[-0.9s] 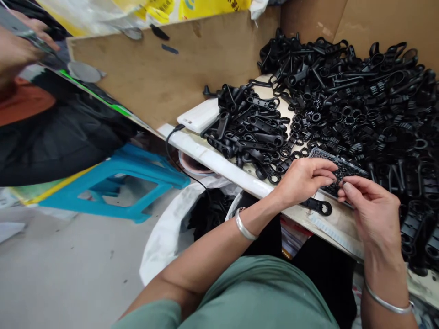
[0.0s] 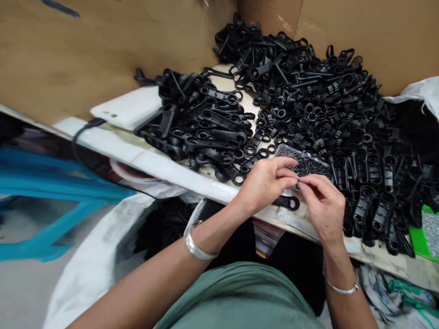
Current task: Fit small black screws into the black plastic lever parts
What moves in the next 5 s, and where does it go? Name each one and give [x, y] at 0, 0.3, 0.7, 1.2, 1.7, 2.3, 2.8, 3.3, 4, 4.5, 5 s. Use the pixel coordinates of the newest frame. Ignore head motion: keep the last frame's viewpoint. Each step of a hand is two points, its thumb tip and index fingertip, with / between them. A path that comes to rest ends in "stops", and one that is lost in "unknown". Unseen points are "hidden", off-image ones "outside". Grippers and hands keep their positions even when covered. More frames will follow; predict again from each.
black plastic lever: [286, 202] [286, 202] [286, 202] [286, 202] [287, 206] [292, 210] [295, 212] [295, 211] [288, 210] [290, 209] [291, 211]
small black screw: [298, 180] [302, 181] [299, 184] [299, 185] [299, 209] hidden hidden hidden hidden hidden hidden
left hand: [295, 182]/[299, 165] [299, 182]/[300, 165] [295, 185]/[301, 170] [292, 182]/[304, 172] [272, 204]/[282, 202] [283, 203]/[287, 210] [283, 208]/[293, 211] [283, 208]/[292, 212] [282, 211]/[288, 203] [285, 211]/[291, 204] [283, 212]/[296, 206]
right hand: [302, 183]/[295, 182] [306, 185]/[300, 184] [302, 188]/[294, 189] [304, 189]/[298, 191] [302, 215]/[298, 216] [304, 216]/[299, 219] [303, 215]/[300, 219] [303, 215]/[301, 219] [304, 217]/[302, 220] [297, 218]/[295, 218] unknown

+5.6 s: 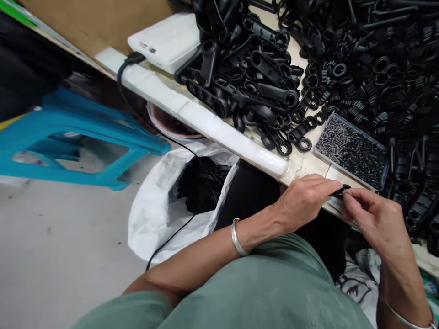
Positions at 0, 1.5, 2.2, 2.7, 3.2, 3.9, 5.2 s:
black plastic lever: [339, 191] [350, 196] hidden hidden hidden hidden hidden
black plastic lever: [301, 143] [301, 143] [301, 143] [301, 143] [307, 139] [343, 185] [343, 185]
left hand: [329, 192]/[341, 189] [341, 203]/[350, 199] [288, 148]/[293, 145] [299, 140]/[297, 147] [296, 134]/[301, 138] [338, 147]/[330, 160] [354, 159]/[356, 155]
right hand: [346, 196]/[340, 201] [347, 196]/[354, 183] unknown

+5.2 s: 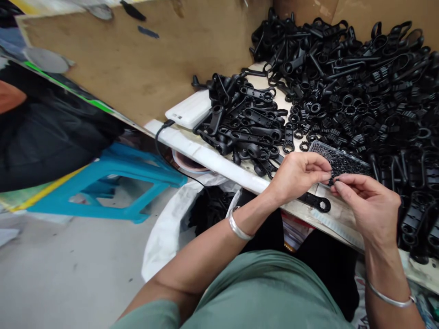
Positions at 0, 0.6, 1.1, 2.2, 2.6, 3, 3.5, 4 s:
small black screw: [333, 180] [332, 181] [332, 183] [334, 182] [331, 191] hidden hidden hidden
left hand: [330, 177]/[330, 174] [330, 182]/[330, 178] [330, 184]/[329, 179] [331, 185]/[333, 185] [314, 198]/[323, 193] [303, 203]/[310, 206] [304, 206]/[310, 209] [308, 212]/[314, 214]
right hand: [336, 183]/[339, 179] [335, 185]/[334, 185] [334, 187]/[333, 187] [334, 187]/[331, 185] [334, 199]/[333, 201] [329, 212]/[328, 212] [324, 210]/[324, 213] [326, 207]/[324, 208]

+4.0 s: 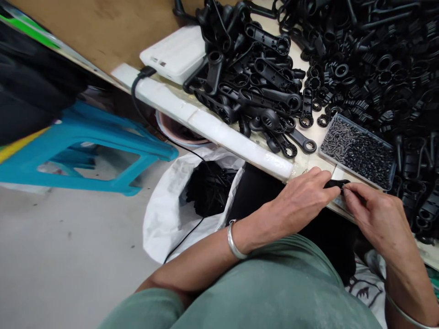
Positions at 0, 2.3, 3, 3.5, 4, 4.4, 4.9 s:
black plastic lever: [303, 141] [303, 141] hidden hidden [335, 177] [338, 182] [344, 180]
left hand: [326, 194]/[330, 196] [292, 146]/[295, 152] [320, 121]/[325, 127] [331, 167]/[329, 179] [323, 181]/[323, 180] [316, 178]/[325, 184] [319, 183]/[324, 186]

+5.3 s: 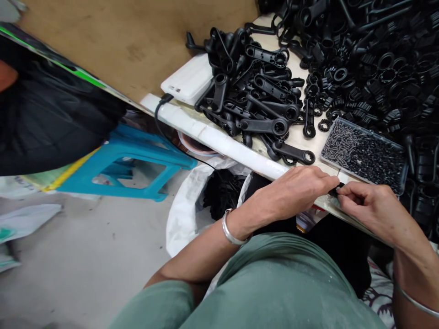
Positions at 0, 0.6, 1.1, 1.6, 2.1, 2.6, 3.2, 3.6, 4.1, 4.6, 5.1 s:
small black screw: hidden hidden hidden hidden hidden [372, 171] [369, 177] [365, 179] [361, 179] [360, 179] hidden
left hand: [319, 186]/[328, 188] [338, 158]/[335, 169] [351, 149]/[344, 162] [343, 150]/[337, 165] [339, 150]/[333, 165] [356, 155]/[363, 157] [366, 179]/[365, 170] [364, 182]/[364, 179] [356, 179]/[362, 181] [347, 185]/[357, 185] [324, 189]/[331, 192]
right hand: [341, 197]/[340, 207] [373, 168]/[364, 165] [361, 160]/[353, 160] [374, 166]/[365, 164] [372, 169]/[366, 169] [374, 172]/[373, 167] [367, 181]/[371, 174] [364, 183]/[369, 178] [361, 182]/[359, 181] [360, 185]/[360, 186] [346, 196]/[341, 197]

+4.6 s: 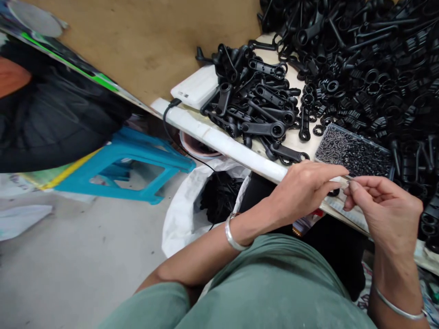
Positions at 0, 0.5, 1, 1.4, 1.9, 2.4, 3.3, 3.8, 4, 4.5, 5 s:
black plastic lever: [333, 192] [329, 189] [330, 187] [325, 187] [325, 186] [328, 187] [336, 189] outside outside [437, 223] [412, 216]
black plastic lever: [289, 154] [289, 154] [289, 154] [289, 154] [289, 154] [289, 154] [289, 154] [300, 156] stops
left hand: [336, 182]/[345, 182] [317, 188]/[323, 190] [318, 191]/[323, 194] [320, 198]/[319, 200] [321, 198]/[319, 202] [315, 185]/[320, 196] [324, 201]/[329, 206] [297, 160]/[304, 154] [297, 153]/[299, 148] [413, 234]/[417, 228] [393, 216]/[389, 231]
right hand: [348, 182]/[349, 184] [336, 194]/[333, 196] [329, 193]/[328, 199] [330, 191]/[332, 207] [332, 191]/[339, 209] [330, 197]/[327, 204] [332, 193]/[338, 183] outside outside outside/[438, 215] [429, 220]/[410, 210]

